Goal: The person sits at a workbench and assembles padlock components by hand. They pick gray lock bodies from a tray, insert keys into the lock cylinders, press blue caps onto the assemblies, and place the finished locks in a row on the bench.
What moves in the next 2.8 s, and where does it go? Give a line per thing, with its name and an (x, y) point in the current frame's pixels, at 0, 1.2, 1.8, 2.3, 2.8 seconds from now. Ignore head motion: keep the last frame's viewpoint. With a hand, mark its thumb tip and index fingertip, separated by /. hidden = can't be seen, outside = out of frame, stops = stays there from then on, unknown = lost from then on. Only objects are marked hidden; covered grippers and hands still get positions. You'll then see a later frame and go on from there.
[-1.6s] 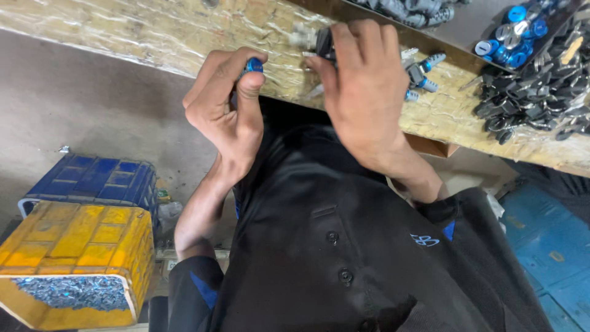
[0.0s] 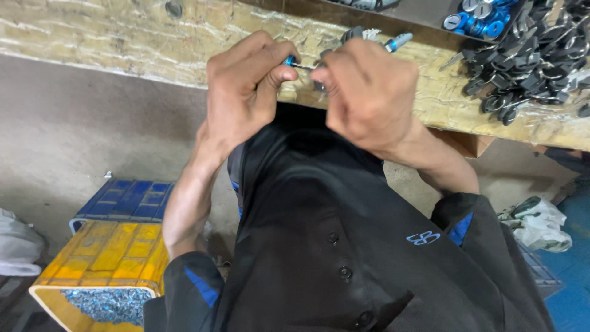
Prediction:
gray lock cylinder with blue cap: (289, 61) (273, 32) stops
left hand: (293, 68)/(288, 57) (306, 62)/(309, 46) (271, 40)/(282, 45) (256, 21)/(259, 27) (276, 39)/(280, 42)
right hand: (317, 65)/(330, 65) outside outside unknown

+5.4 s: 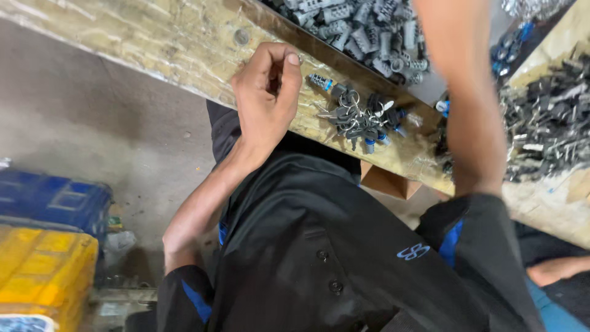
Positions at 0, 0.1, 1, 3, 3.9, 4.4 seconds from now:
gray lock cylinder: hidden hidden hidden (438, 70) (379, 138) (375, 142)
small metal lock shutter: hidden hidden (357, 124) (387, 122) hidden hidden
left hand: (295, 55)/(295, 61) (300, 59)/(304, 66) (345, 120)/(351, 118) (378, 117)/(383, 127) (371, 132)/(364, 136) (369, 138)/(351, 145)

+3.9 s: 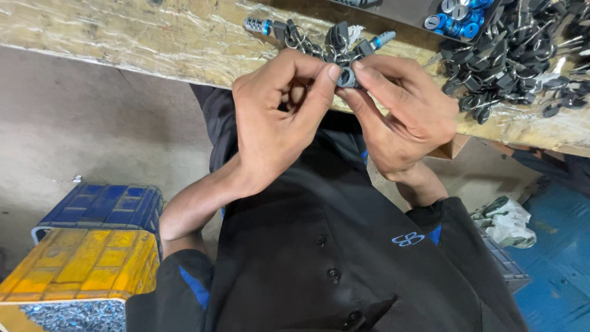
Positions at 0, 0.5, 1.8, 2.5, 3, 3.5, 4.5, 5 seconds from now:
gray lock cylinder with blue cap: (258, 26) (258, 26) (258, 26) (258, 26) (258, 26) (258, 26) (288, 31) (285, 63)
bunch of black-headed keys: (324, 44) (324, 44) (324, 44) (324, 44) (324, 44) (324, 44) (312, 61) (312, 57)
gray lock cylinder: (346, 77) (341, 83) (237, 56) (237, 40) (329, 113) (312, 146) (268, 73) (276, 79)
blue lock cap: hidden hidden hidden hidden (337, 108) (318, 97) (273, 70) (282, 78)
left hand: (332, 71)/(327, 79) (329, 79)/(311, 92) (234, 49)/(228, 51) (231, 29)/(224, 29) (316, 111)/(315, 108) (322, 131)/(326, 125) (274, 73)/(274, 58) (276, 82)/(280, 65)

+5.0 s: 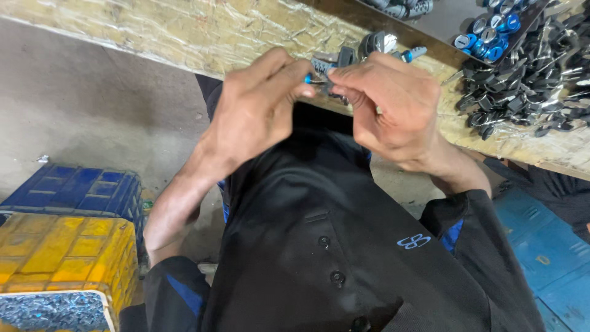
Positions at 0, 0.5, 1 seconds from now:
bunch of black-headed keys: (350, 65) (322, 70) (321, 88)
gray lock cylinder: (302, 80) (296, 53) hidden
left hand: (300, 82)/(309, 67) (296, 58)/(293, 40) (314, 102)/(295, 71)
right hand: (343, 79)/(338, 73) (346, 61)/(332, 41) outside/(425, 329)

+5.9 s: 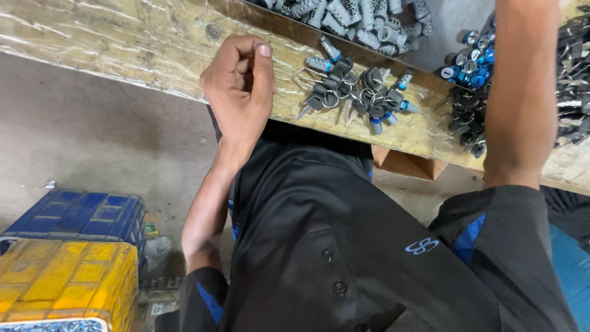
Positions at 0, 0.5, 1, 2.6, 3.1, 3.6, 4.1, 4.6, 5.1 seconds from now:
small metal lock shutter: hidden (363, 109) (358, 119) hidden hidden (283, 66) (347, 125) (361, 143) (344, 132)
left hand: (263, 48)/(266, 55) (354, 116)/(353, 115) (355, 124)/(351, 120) (276, 56)/(277, 62) (275, 51)/(276, 57) (278, 65)/(285, 69) (337, 121)/(344, 122) (350, 138)/(355, 143) (340, 133)/(341, 133)

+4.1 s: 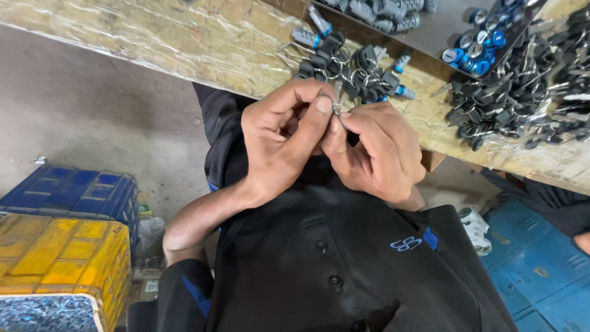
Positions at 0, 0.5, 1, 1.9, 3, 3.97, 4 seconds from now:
gray lock cylinder: hidden hidden hidden (437, 10) (358, 114) (350, 117) (349, 118)
small metal lock shutter: (336, 109) (352, 129) (335, 117) (325, 85) hidden hidden hidden
left hand: (326, 104)/(335, 105) (340, 123)/(346, 129) (331, 118)/(331, 118) (317, 82)/(321, 93) (346, 98)/(343, 107) (343, 108)/(332, 113) (343, 107)/(331, 114)
right hand: (338, 114)/(355, 113) (354, 130)/(370, 131) (342, 117)/(350, 107) (431, 36)/(441, 14) (353, 117)/(365, 99) (363, 120)/(351, 103) (362, 121)/(350, 104)

